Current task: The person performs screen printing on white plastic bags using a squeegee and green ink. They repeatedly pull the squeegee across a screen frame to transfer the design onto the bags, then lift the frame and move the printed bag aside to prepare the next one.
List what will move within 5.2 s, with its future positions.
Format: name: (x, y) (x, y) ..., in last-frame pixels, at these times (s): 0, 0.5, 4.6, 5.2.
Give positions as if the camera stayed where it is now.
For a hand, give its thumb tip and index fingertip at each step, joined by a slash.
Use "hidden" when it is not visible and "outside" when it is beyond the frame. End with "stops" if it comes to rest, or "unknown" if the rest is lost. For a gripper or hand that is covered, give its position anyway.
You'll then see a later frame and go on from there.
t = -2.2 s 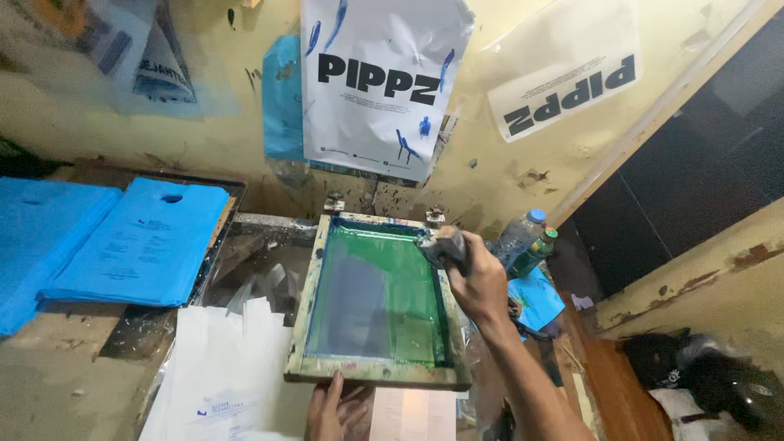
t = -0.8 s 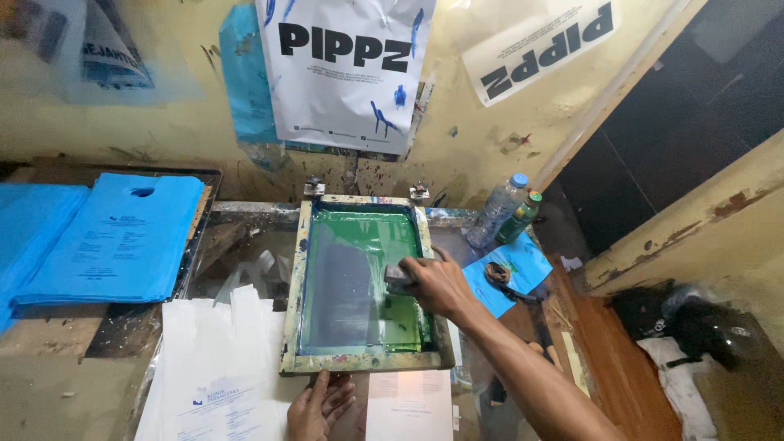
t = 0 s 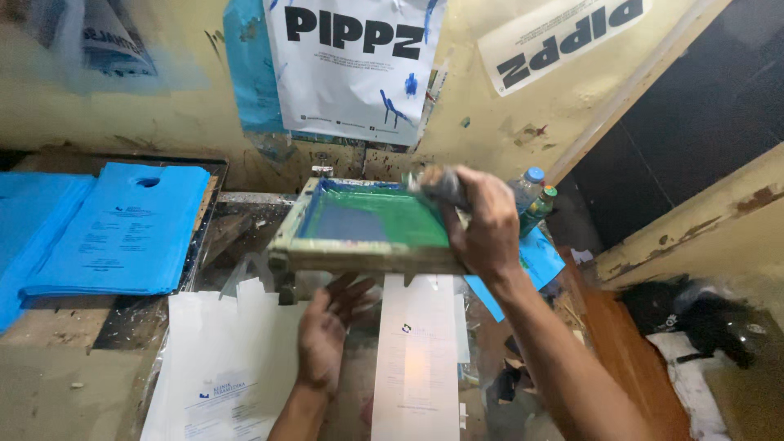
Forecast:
squeegee: (439, 187) (449, 87) (423, 101) (430, 91)
wooden screen printing frame: (374, 223) (390, 169) (371, 187) (376, 177)
white plastic bag: (227, 382) (227, 382) (475, 383) (427, 357)
left hand: (334, 300)/(362, 288) (382, 316)/(385, 309) (396, 397)/(401, 367) (391, 389)/(397, 345)
right hand: (445, 206)/(451, 183) (451, 112)/(462, 77) (436, 130)/(434, 94) (441, 115)/(446, 82)

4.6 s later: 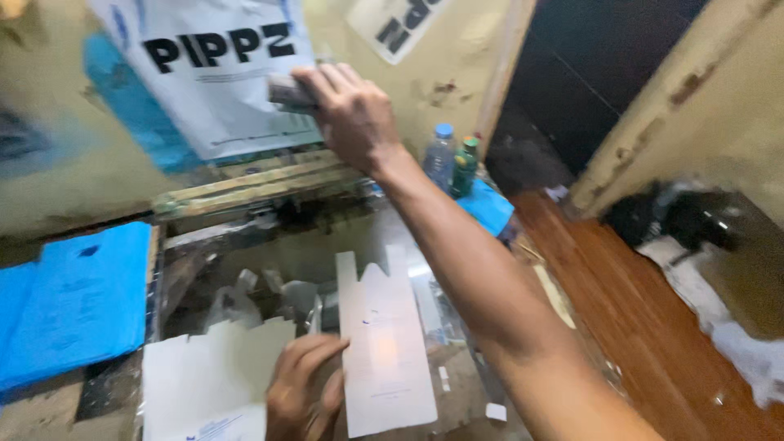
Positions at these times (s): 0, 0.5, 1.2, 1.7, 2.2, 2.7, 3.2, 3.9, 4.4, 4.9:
squeegee: (292, 93) (294, 81) (305, 89) (306, 90) (305, 86) (323, 193) (348, 235) (364, 311) (326, 151) (321, 75)
wooden screen printing frame: (270, 190) (272, 179) (277, 172) (279, 174) (278, 174) (267, 234) (328, 273) (318, 272) (273, 216) (289, 163)
white plastic bag: (385, 347) (384, 332) (378, 323) (379, 325) (375, 327) (274, 364) (274, 364) (274, 364) (274, 364) (350, 339)
left hand: (340, 379)/(342, 350) (370, 371)/(366, 328) (366, 365)/(358, 329) (368, 368)/(360, 331) (366, 366)/(359, 330) (231, 314)/(273, 297) (308, 369)/(321, 370) (305, 374)/(316, 380) (284, 282)/(312, 267) (306, 326)/(309, 315)
right hand: (317, 117)/(297, 83) (317, 101)/(303, 68) (321, 93)/(331, 83) (323, 98)/(331, 77) (327, 101)/(333, 79) (330, 190)/(324, 175) (371, 249)/(354, 232) (381, 315)/(370, 300) (341, 170)/(334, 138) (345, 99)/(350, 79)

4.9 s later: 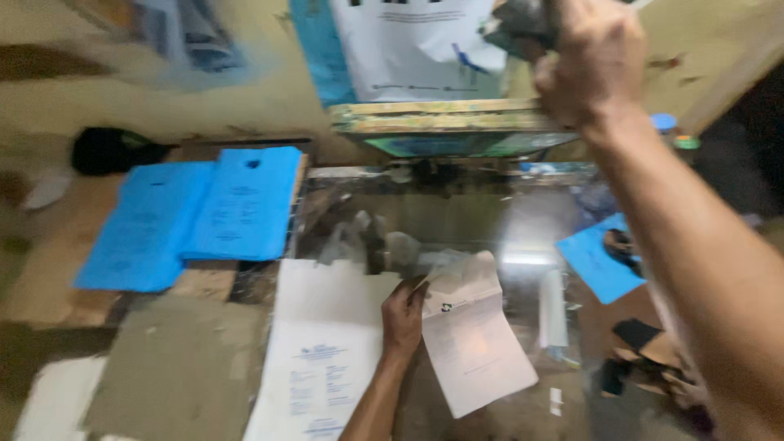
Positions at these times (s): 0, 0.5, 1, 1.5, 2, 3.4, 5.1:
squeegee: (521, 27) (514, 28) (506, 29) (506, 29) (512, 17) (510, 25) (476, 282)
white plastic bag: (472, 337) (157, 431) (157, 431) hidden hidden hidden hidden
white plastic bag: (321, 361) (321, 361) (388, 343) (488, 320) (487, 325) (498, 329) (480, 366)
left hand: (418, 297)/(423, 287) (298, 394)/(270, 355) (413, 381)/(419, 346) (510, 358)/(503, 324) (460, 338)/(454, 309) (462, 345)/(465, 309) unknown

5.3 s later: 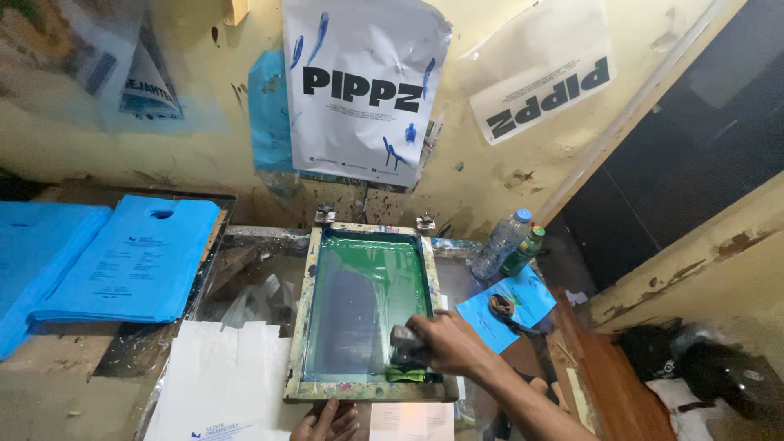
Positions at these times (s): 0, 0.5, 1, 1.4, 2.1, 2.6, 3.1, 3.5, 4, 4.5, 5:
squeegee: (409, 345) (406, 339) (417, 277) (438, 143) (435, 143) (450, 155) (435, 147) (437, 142) stops
wooden screen printing frame: (370, 311) (370, 311) (373, 295) (384, 208) (397, 211) (401, 216) (385, 211) (387, 206) stops
white plastic bag: (412, 420) (412, 420) (412, 420) (412, 420) outside outside hidden hidden hidden hidden hidden
white plastic bag: (223, 398) (223, 398) (223, 398) (223, 398) (223, 398) outside (421, 381) stops
left hand: (333, 406)/(341, 409) (323, 413)/(339, 415) (321, 381)/(340, 386) (397, 334)/(394, 308) outside outside/(267, 432) (454, 433)/(447, 391) (383, 403)/(392, 369) (383, 411)/(392, 374) stops
right hand: (413, 361)/(419, 338) (407, 355)/(412, 331) (431, 298)/(424, 272) (444, 169)/(451, 141) (446, 168)/(455, 138) (460, 178)/(464, 147) (442, 175)/(449, 142) (444, 167)/(451, 139) stops

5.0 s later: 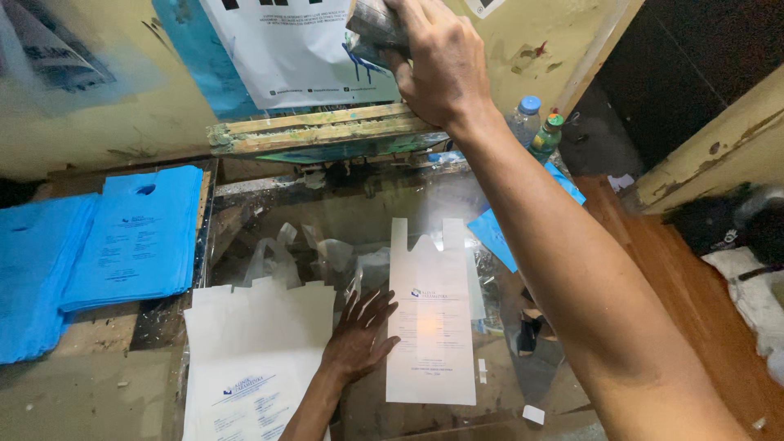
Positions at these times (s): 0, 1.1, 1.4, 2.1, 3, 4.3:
squeegee: (374, 29) (393, 182) (396, 209) (405, 257) (394, 133) (376, 78)
wooden screen printing frame: (331, 136) (369, 235) (375, 249) (373, 250) (332, 196) (348, 169)
white plastic bag: (430, 318) (422, 340) (420, 346) stops
white plastic bag: (255, 374) (255, 374) (255, 374) (255, 374) (255, 374) (259, 397)
right hand: (392, 66)/(390, 15) (411, 203)/(400, 180) (418, 218)/(404, 205) (416, 260)/(412, 249) (399, 157)/(411, 126) (395, 111)/(397, 64)

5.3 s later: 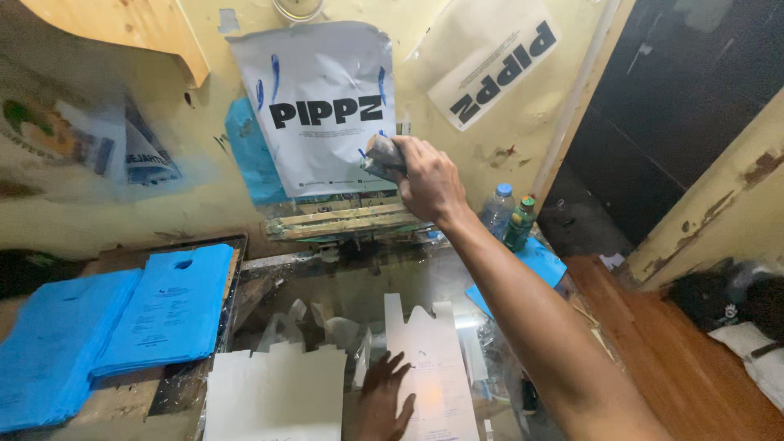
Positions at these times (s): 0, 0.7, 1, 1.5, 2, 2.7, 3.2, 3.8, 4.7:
squeegee: (383, 158) (386, 154) (386, 155) (385, 155) (382, 156) (402, 275) (406, 330) (407, 305) (394, 145)
wooden screen printing frame: (349, 224) (350, 220) (351, 220) (350, 220) (351, 223) (381, 314) (378, 315) (377, 312) (359, 213)
white plastic bag: (429, 380) (439, 377) (438, 375) (436, 375) (435, 376) (424, 413) (424, 413) (424, 413) (365, 384)
left hand: (416, 402)/(409, 371) (409, 412)/(408, 369) (410, 412)/(409, 366) (409, 410)/(408, 368) (411, 410)/(407, 366) (359, 405)/(364, 401) (356, 408)/(362, 417) (356, 407)/(359, 421) (306, 386)/(302, 384)
right hand: (397, 183)/(393, 153) (403, 179)/(395, 146) (398, 177)/(396, 147) (395, 176)/(395, 147) (396, 177)/(393, 147) (406, 290)/(406, 267) (430, 346)/(414, 327) (405, 321)/(411, 298) (404, 166)/(403, 138)

